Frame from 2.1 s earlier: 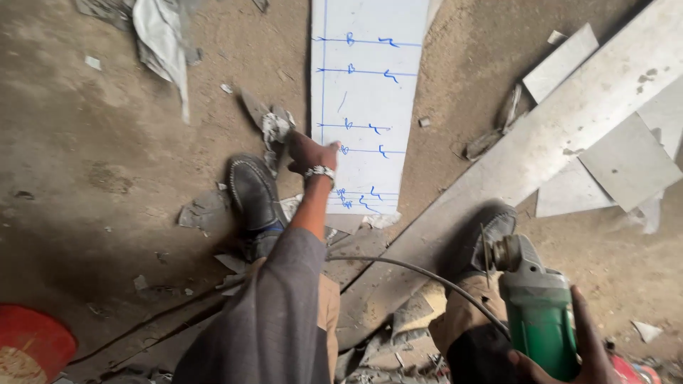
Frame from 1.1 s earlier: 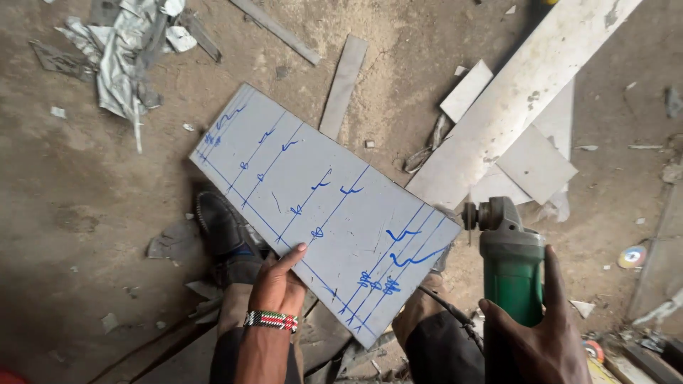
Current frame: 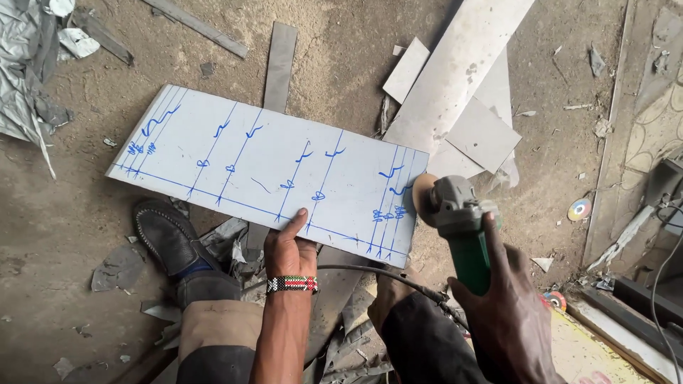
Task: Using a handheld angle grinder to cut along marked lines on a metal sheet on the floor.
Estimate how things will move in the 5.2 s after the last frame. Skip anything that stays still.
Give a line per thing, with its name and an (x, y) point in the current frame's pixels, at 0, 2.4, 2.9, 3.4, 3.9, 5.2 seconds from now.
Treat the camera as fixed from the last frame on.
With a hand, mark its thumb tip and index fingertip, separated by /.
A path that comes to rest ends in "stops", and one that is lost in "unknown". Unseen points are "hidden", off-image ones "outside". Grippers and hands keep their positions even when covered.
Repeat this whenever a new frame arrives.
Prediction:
metal sheet with blue markings: (272, 173) (224, 174) (216, 181) (208, 187) (199, 191) (217, 184)
green angle grinder: (467, 251) (433, 290) (397, 170) (311, 88) (302, 75) (326, 131)
left hand: (306, 213)/(301, 211) (129, 213)/(129, 220) (253, 282)/(239, 278) (233, 274)/(230, 271) (212, 279)/(217, 275) (225, 282)/(235, 275)
right hand: (451, 284)/(494, 213) (413, 332)/(411, 255) (371, 214)/(377, 136) (302, 133)/(302, 67) (289, 112)/(288, 46) (326, 171)/(330, 109)

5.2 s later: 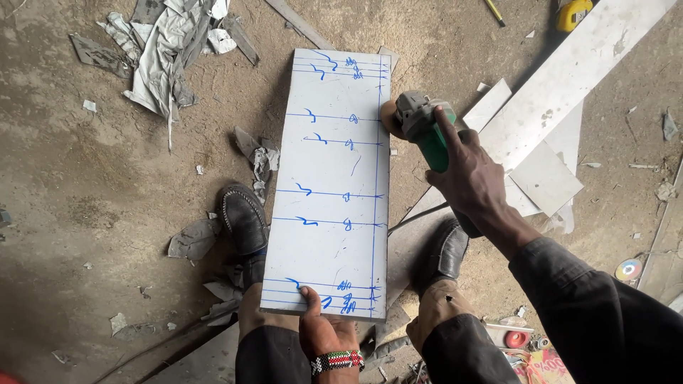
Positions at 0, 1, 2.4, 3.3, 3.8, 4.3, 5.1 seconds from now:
metal sheet with blue markings: (332, 174) hidden hidden hidden hidden (351, 155) (351, 153)
green angle grinder: (434, 144) (442, 192) (459, 221) (488, 306) (500, 272) (472, 200) (499, 327)
right hand: (427, 179)/(441, 126) (443, 232)/(462, 173) (459, 261)/(481, 198) (486, 339)/(511, 271) (491, 310)/(520, 239) (475, 241)/(487, 166) (498, 375)/(510, 298)

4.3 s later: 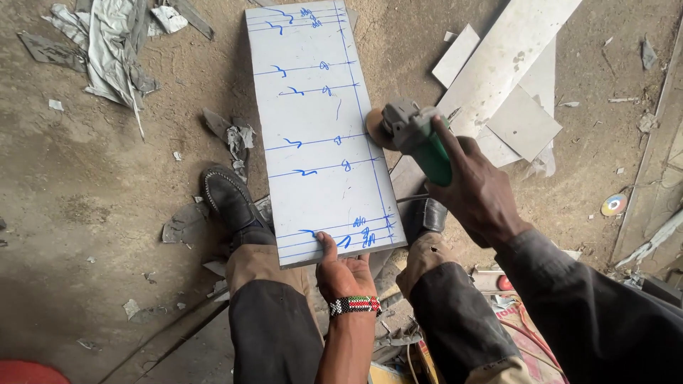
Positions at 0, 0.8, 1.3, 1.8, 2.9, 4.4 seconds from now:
metal sheet with blue markings: (315, 123) (312, 121) (311, 118) (312, 115) (312, 111) (256, 135)
green angle grinder: (427, 151) (463, 267) (481, 324) (469, 243) (478, 303) (412, 148)
left hand: (321, 241)/(322, 237) (317, 231)/(323, 226) (315, 229)/(320, 222) (316, 230)/(315, 226) (318, 229)/(319, 224) (230, 231)/(233, 238)
right hand: (435, 190)/(436, 116) (464, 308)/(471, 239) (489, 372)/(488, 296) (462, 283)/(485, 207) (473, 342)/(488, 272) (416, 148)/(407, 150)

